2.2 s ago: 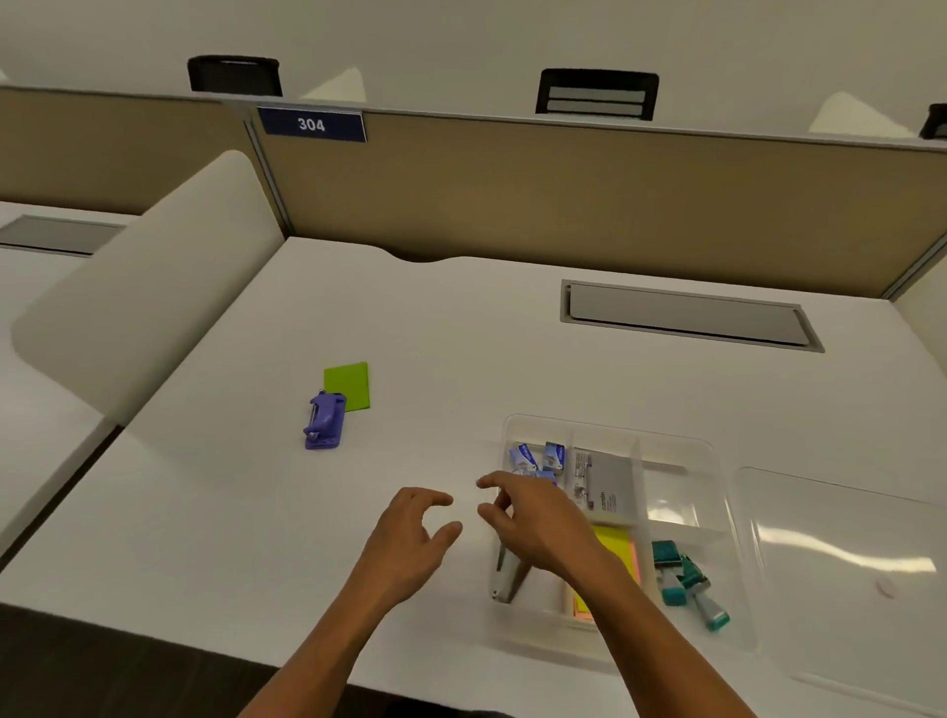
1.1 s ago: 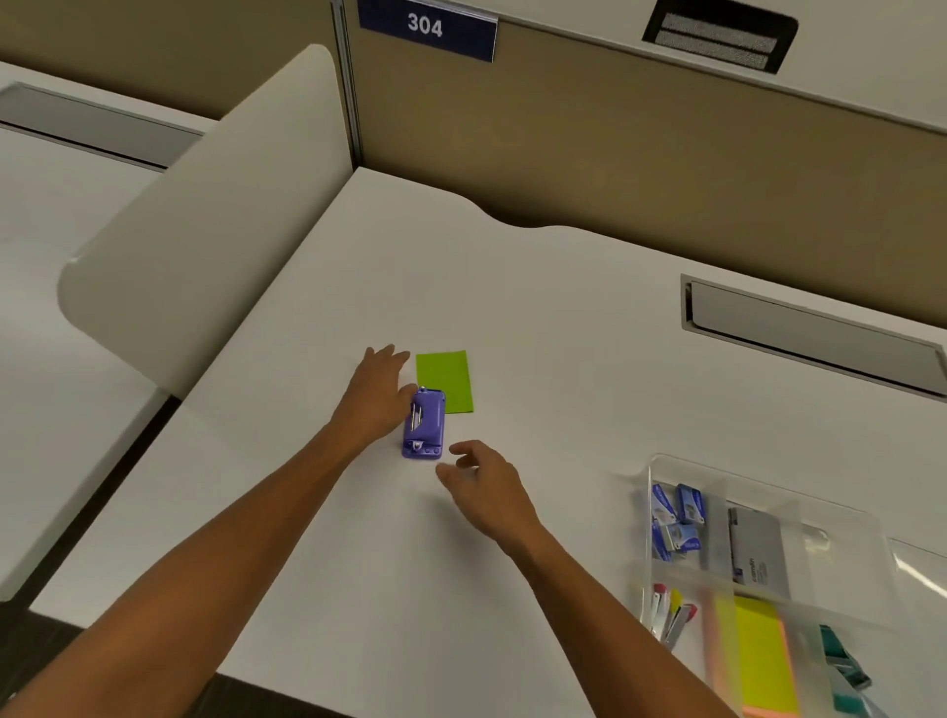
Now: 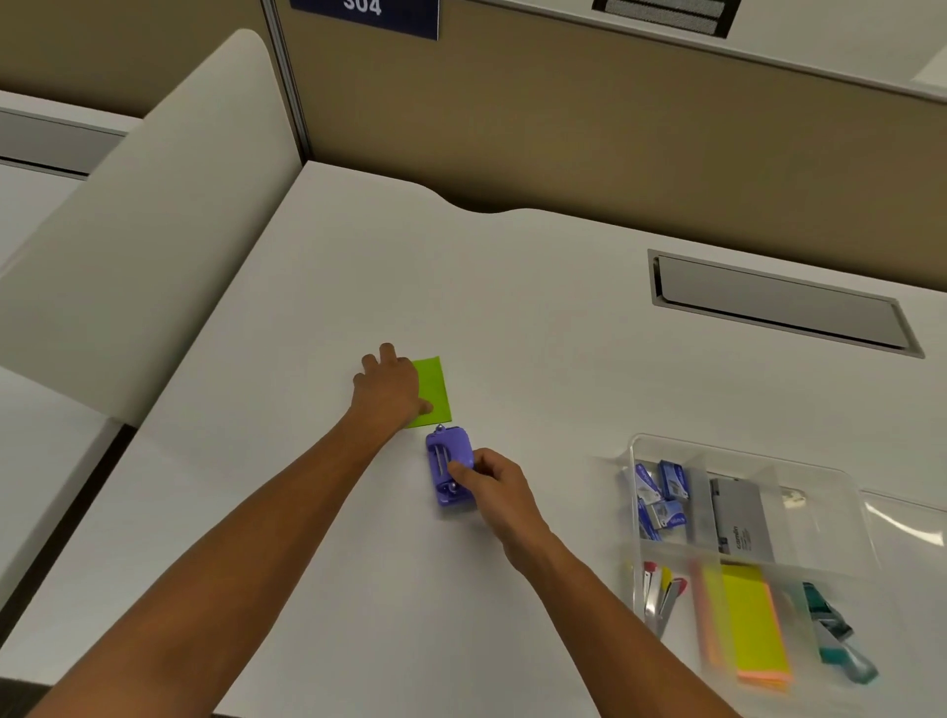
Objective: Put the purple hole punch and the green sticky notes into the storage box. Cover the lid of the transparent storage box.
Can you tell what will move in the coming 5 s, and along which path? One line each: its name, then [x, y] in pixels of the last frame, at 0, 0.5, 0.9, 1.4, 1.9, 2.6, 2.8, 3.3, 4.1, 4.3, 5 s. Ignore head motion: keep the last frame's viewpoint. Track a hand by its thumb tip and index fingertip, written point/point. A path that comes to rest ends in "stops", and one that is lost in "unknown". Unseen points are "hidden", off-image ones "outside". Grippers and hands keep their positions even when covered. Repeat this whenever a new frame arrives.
purple hole punch: [450, 463] [486, 514] [566, 534] [750, 529] [818, 519] [791, 524] stops
green sticky note pad: [428, 391] [429, 425] [476, 449] [652, 516] [763, 603] [764, 623] [772, 633] [749, 619] stops
small teal stapler: [826, 640] [826, 640] [826, 640] [826, 640] [826, 640] [826, 640] [826, 640] [827, 624] [819, 609] [819, 614] [818, 630]
small teal stapler: [840, 634] [840, 634] [840, 634] [840, 634] [840, 634] [840, 634] [840, 634] [835, 649] [817, 609] [825, 619] [833, 629]
left hand: [431, 406]/[395, 372] [430, 439]/[399, 380] [453, 443]/[463, 425] [625, 503]/[638, 480] [736, 578]/[753, 561] [749, 613]/[756, 570] [756, 621]/[765, 575] [826, 655]/[828, 643] [837, 646]/[825, 621] [829, 646]/[821, 625] outside/[939, 608]
right hand: [452, 465]/[453, 477] [494, 520]/[491, 526] [579, 550]/[581, 539] [771, 540]/[767, 534] [829, 522]/[828, 525] [814, 539]/[816, 515] [840, 540]/[837, 512] [842, 621]/[827, 603] [828, 614]/[835, 611] [847, 617]/[854, 603] outside

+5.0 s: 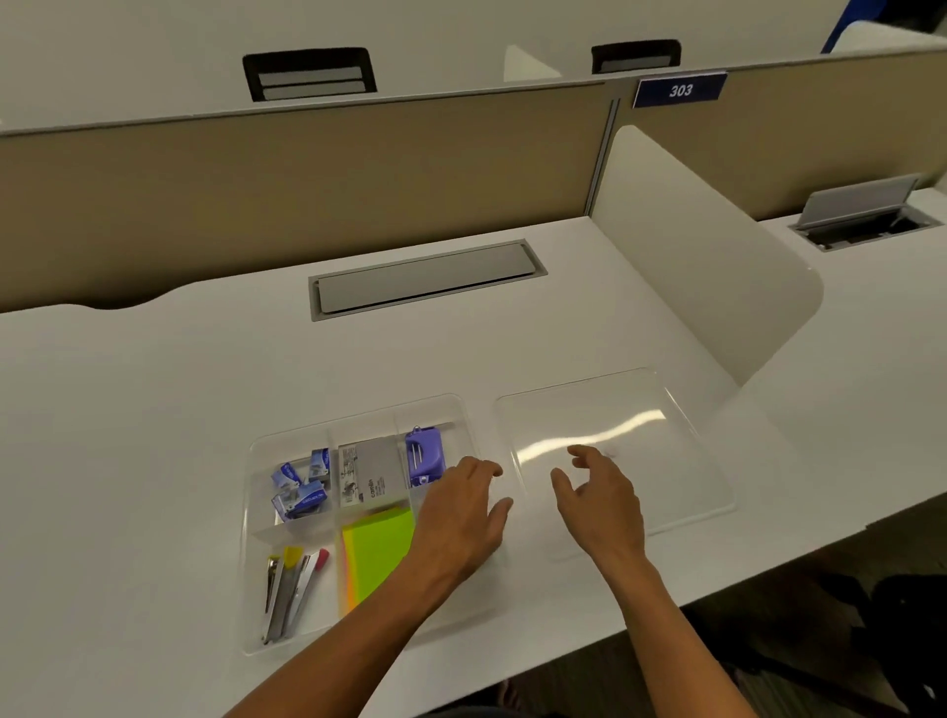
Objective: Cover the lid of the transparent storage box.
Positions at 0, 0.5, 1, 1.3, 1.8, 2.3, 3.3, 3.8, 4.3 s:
transparent box lid: [611, 449] [611, 449] [611, 453] [621, 464] [621, 399] [479, 347] [372, 493] [380, 509] [380, 504]
left hand: [513, 494]/[502, 462] [587, 482]/[566, 451] [594, 496]/[555, 461] [592, 487]/[555, 452] [488, 422]/[525, 382] [312, 369]/[327, 356] [242, 483]/[221, 461] [261, 492]/[250, 464] [267, 491]/[248, 473]
right hand: [555, 470]/[570, 447] [646, 442]/[673, 419] [665, 467]/[702, 446] [687, 463]/[725, 454] [729, 403]/[741, 392] [669, 296]/[655, 286] [482, 504]/[492, 468] [482, 503]/[497, 471] [461, 493]/[492, 466]

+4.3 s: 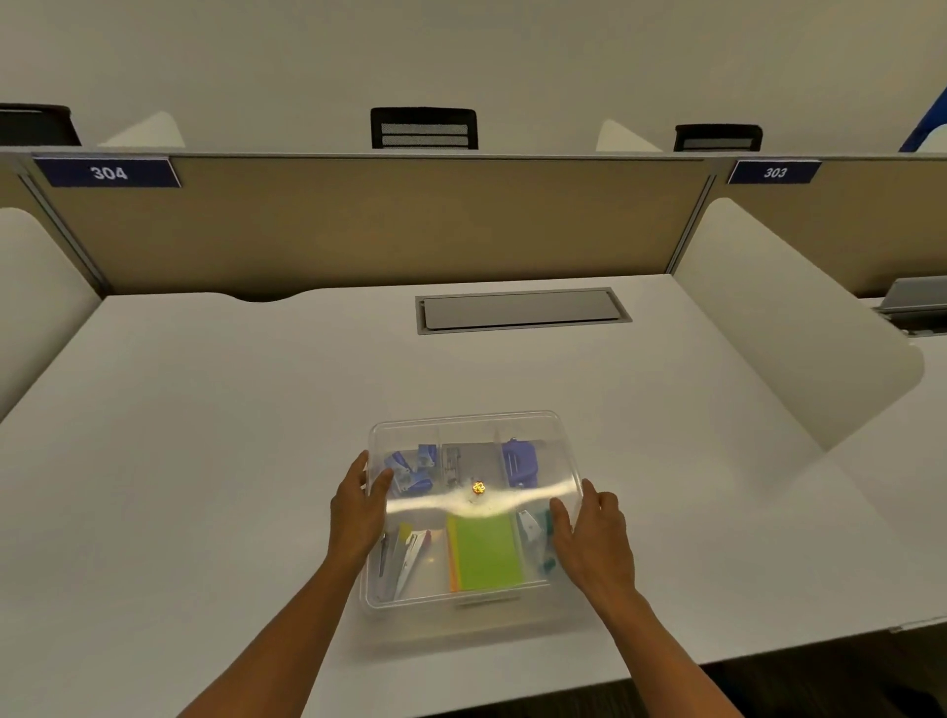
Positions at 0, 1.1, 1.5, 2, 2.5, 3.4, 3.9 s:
transparent box lid: [476, 502] [477, 497] [478, 495] [478, 494] [475, 487] [462, 467] [433, 459]
transparent compartment storage box: [478, 523] [478, 523] [478, 523] [478, 523] [477, 509] [464, 489] [435, 480]
left hand: [387, 471]/[367, 455] [434, 523]/[398, 486] [435, 521]/[397, 482] [446, 477]/[405, 436] [447, 477]/[407, 430] [433, 458]/[394, 413] [403, 447]/[367, 408]
right hand: [558, 501]/[583, 483] [525, 507]/[559, 471] [523, 509]/[558, 471] [510, 477]/[539, 425] [504, 474]/[537, 425] [488, 453]/[520, 409] [459, 444]/[491, 398]

